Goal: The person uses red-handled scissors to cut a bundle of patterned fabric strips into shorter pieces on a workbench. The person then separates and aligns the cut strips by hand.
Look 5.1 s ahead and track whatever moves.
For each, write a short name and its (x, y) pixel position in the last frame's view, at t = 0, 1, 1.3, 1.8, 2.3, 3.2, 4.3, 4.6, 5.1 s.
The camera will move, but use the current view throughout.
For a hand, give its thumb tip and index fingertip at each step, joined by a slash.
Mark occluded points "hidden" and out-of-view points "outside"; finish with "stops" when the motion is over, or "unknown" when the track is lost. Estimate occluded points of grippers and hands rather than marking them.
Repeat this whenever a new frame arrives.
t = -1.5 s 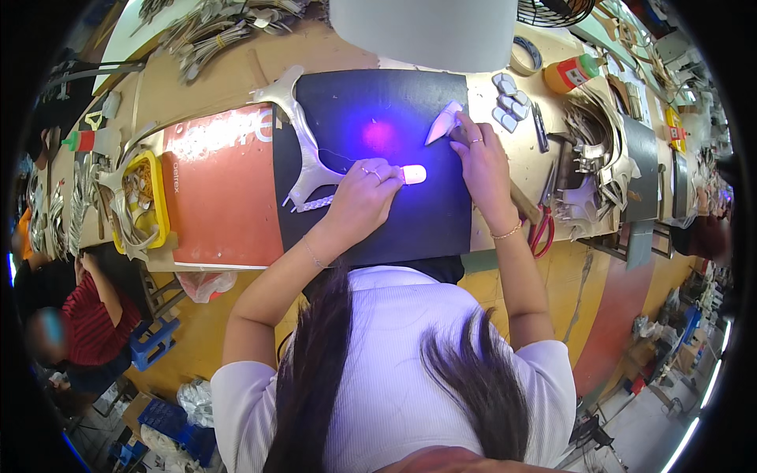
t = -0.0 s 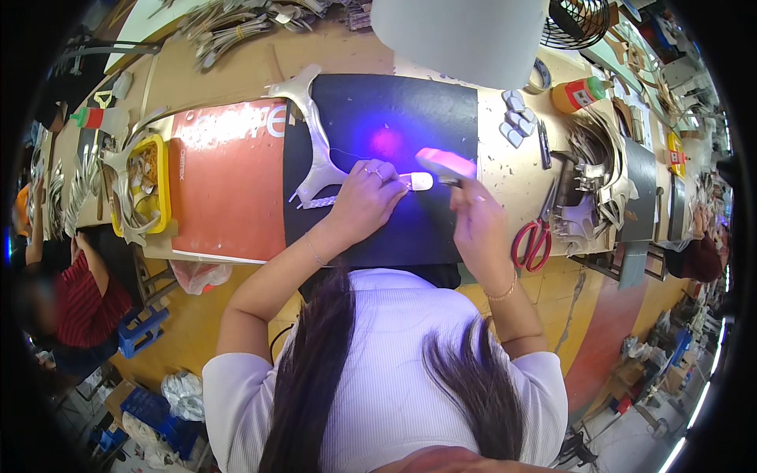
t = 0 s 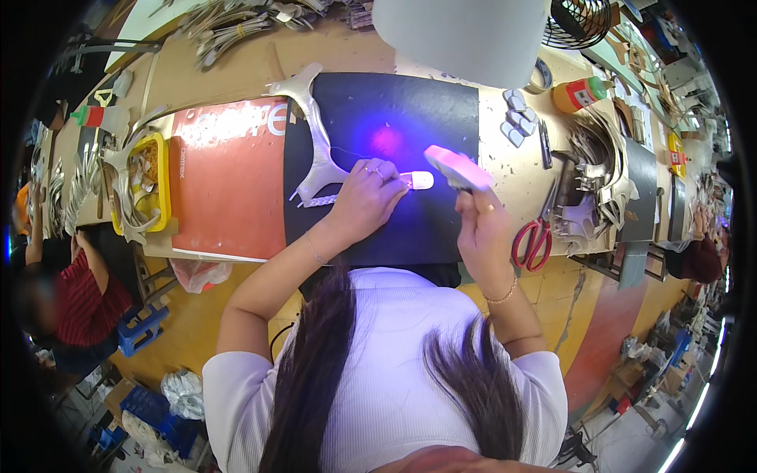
wooden-handled hammer: (461, 174) (468, 167) (464, 177) (440, 166) (424, 175) (461, 187) (465, 143) (493, 175) (493, 175)
beige leather sandal upper with braided strap: (322, 168) (331, 139) (332, 134) (335, 132) (335, 135) (337, 138) (303, 144) (342, 174) (393, 209)
left hand: (403, 195)/(403, 187) (322, 165)/(328, 151) (321, 160)/(328, 150) (324, 160)/(330, 147) (327, 161)/(332, 153) (327, 164)/(334, 159) (293, 165)/(313, 163) (320, 186)/(344, 197) (329, 221)/(348, 199)
right hand: (458, 194)/(460, 165) (476, 183)/(474, 166) (460, 186)/(461, 157) (445, 188)/(441, 155) (437, 185)/(434, 151) (448, 196)/(445, 171) (467, 152)/(475, 131) (419, 184)/(417, 161) (438, 182)/(431, 179)

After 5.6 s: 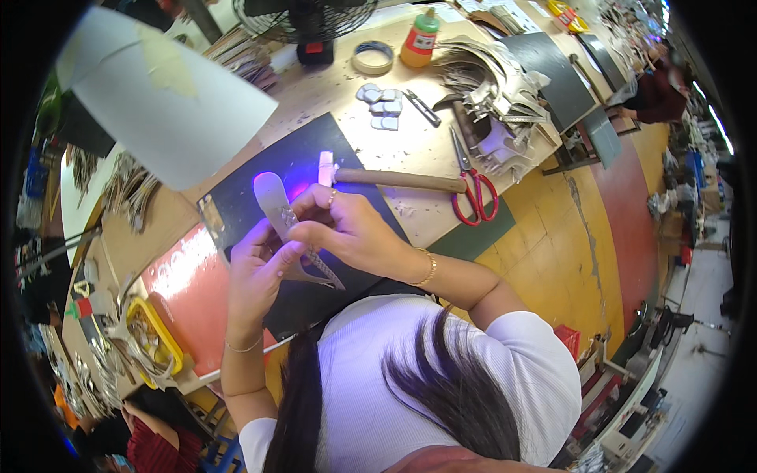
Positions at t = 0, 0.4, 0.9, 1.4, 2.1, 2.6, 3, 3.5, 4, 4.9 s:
beige leather sandal upper with braided strap: (296, 236) (263, 310) (304, 295) (290, 297) (277, 297) (278, 290) (280, 289) (256, 266) (448, 190) (501, 145)
red-handled scissors: (470, 177) (468, 176) (481, 173) (418, 279) (406, 284) (415, 277) (419, 188) (458, 162) (461, 164) (465, 167)
left hand: (299, 241)/(297, 217) (258, 303)/(274, 287) (299, 311)/(298, 299) (289, 316)/(282, 306) (277, 314)/(269, 310) (278, 305)/(271, 301) (277, 309)/(270, 298) (240, 263)/(263, 258) (373, 238)/(364, 177) (300, 262)/(275, 238)
right hand: (295, 231)/(298, 218) (480, 186)/(488, 172) (492, 199)/(502, 181) (451, 322)/(407, 277) (443, 334)/(412, 293) (424, 326)/(423, 283) (420, 216)/(432, 181) (470, 170)/(476, 145) (435, 174)/(425, 165) (530, 151)/(525, 160)

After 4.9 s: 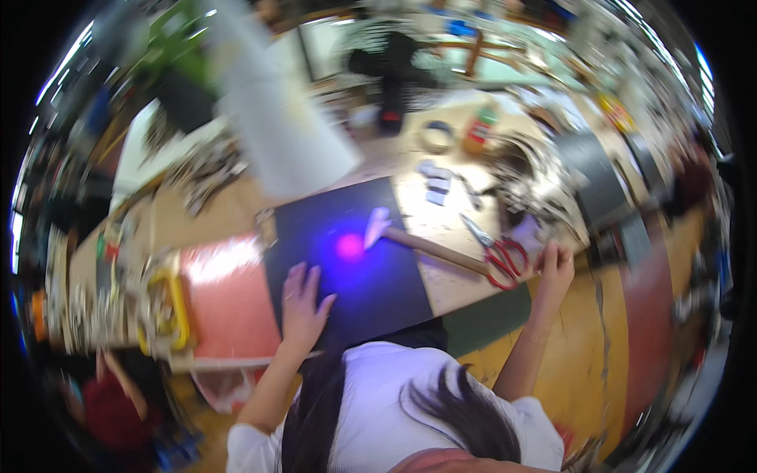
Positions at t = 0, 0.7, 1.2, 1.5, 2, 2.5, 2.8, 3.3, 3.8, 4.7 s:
bundle of plain thin strips: hidden hidden hidden hidden (116, 325) (158, 272) (268, 252) (267, 238) (259, 240) (315, 253)
bundle of braided patterned strips: hidden hidden hidden hidden (112, 323) (137, 284) (244, 256) (274, 239) (302, 234) (317, 236)
bundle of braided patterned strips: hidden hidden hidden hidden (120, 313) (175, 256) (301, 246) (320, 228) (348, 226) (366, 239)
left hand: (330, 295)/(315, 268) (328, 289)/(322, 267) (128, 303)/(117, 299) (139, 298)/(130, 289) (108, 318)/(103, 312) (153, 265)/(144, 250) (271, 246)/(268, 230) (267, 243)/(272, 226) (236, 235)/(249, 216) (323, 255)/(311, 238)
right hand: (552, 243)/(547, 250) (356, 302)/(345, 274) (362, 304)/(351, 277) (366, 305)/(357, 278) (369, 302)/(359, 277) (263, 287)/(257, 249) (282, 262)/(289, 243) (307, 267)/(316, 247) (327, 246)/(332, 226) (345, 243)/(351, 224)

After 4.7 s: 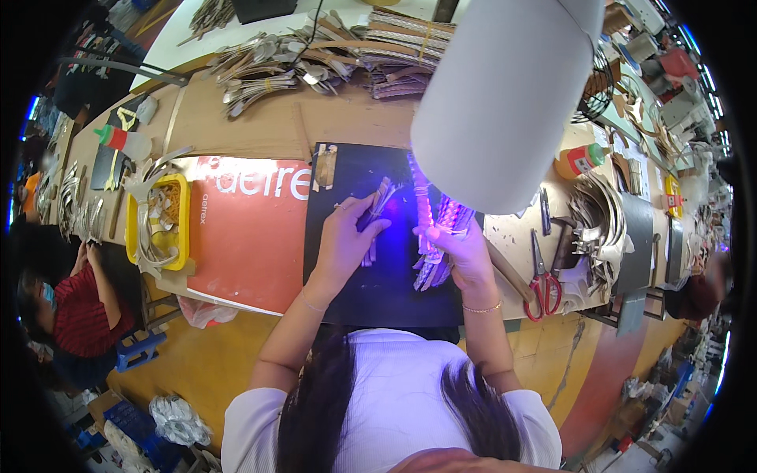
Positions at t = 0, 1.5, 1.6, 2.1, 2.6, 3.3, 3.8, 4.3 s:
bundle of braided patterned strips: (426, 231) (415, 232) (416, 243) (344, 192) (359, 200) stops
bundle of braided patterned strips: (450, 231) (446, 252) (449, 256) (516, 224) (427, 226) (382, 215) (367, 204) (369, 203)
left hand: (385, 222)/(376, 196) (407, 273)/(398, 254) (407, 279)/(397, 260) (356, 226)/(334, 208) (311, 193)/(327, 182) (354, 215)/(364, 206) (349, 211)/(351, 200) (361, 212)/(366, 206)
right hand: (429, 229)/(433, 203) (444, 213)/(437, 203) (449, 218)/(443, 207) (529, 199)/(516, 195) (437, 222)/(419, 201) (396, 202)/(386, 182) (380, 214)/(393, 186) (384, 223)/(380, 208)

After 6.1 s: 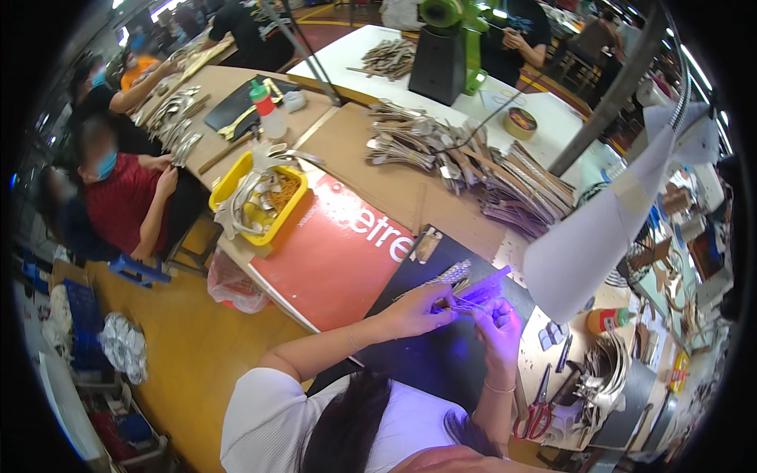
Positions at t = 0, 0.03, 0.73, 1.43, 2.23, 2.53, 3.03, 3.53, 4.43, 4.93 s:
bundle of plain thin strips: (444, 300) (444, 300) (444, 300) (444, 300) (444, 300) (446, 288) (461, 298) (465, 301) (474, 304) (473, 302)
bundle of braided patterned strips: (447, 278) (447, 278) (447, 278) (447, 278) (423, 270) (428, 281) (438, 288) (441, 290) (449, 297) (448, 296)
bundle of braided patterned strips: (473, 293) (475, 293) (422, 240) hidden hidden hidden hidden hidden hidden hidden
left hand: (458, 316)/(450, 309) (459, 316)/(451, 310) (415, 245)/(406, 238) (241, 173)/(232, 163) (433, 277)/(420, 270) (440, 293)/(433, 284) (443, 303)/(445, 293) (449, 304)/(449, 294) (464, 311)/(462, 297) (463, 308)/(461, 295)
right hand: (477, 310)/(484, 314) (478, 308)/(484, 312) (451, 320)/(456, 308) (402, 339)/(400, 333) (450, 319)/(452, 316) (439, 301)/(443, 297) (465, 316)/(450, 304) (466, 320)/(453, 306) (447, 327)/(456, 309) (447, 325)/(455, 310)

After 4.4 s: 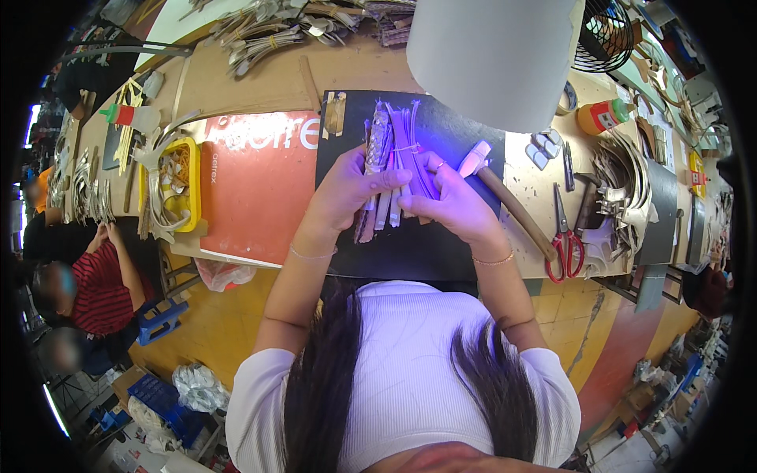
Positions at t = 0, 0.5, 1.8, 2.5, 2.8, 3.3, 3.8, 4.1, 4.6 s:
bundle of braided patterned strips: (375, 166) (374, 166) (373, 173) (367, 208) (368, 221) (327, 175) (337, 175) (331, 178) (311, 163)
left hand: (408, 172)/(402, 155) (407, 169)/(401, 152) (378, 164)/(384, 147) (382, 224)/(386, 214) (373, 234)/(375, 222) (331, 168)/(343, 172) (347, 162)/(359, 165) (332, 152)/(343, 160) (310, 144)/(329, 138)
right hand: (400, 200)/(404, 172) (398, 198)/(403, 173) (403, 180)/(397, 166) (536, 97)/(537, 100) (547, 90)/(548, 92) (444, 130)/(444, 120) (366, 185)/(368, 173) (360, 237)/(364, 229) (435, 82)/(436, 79)

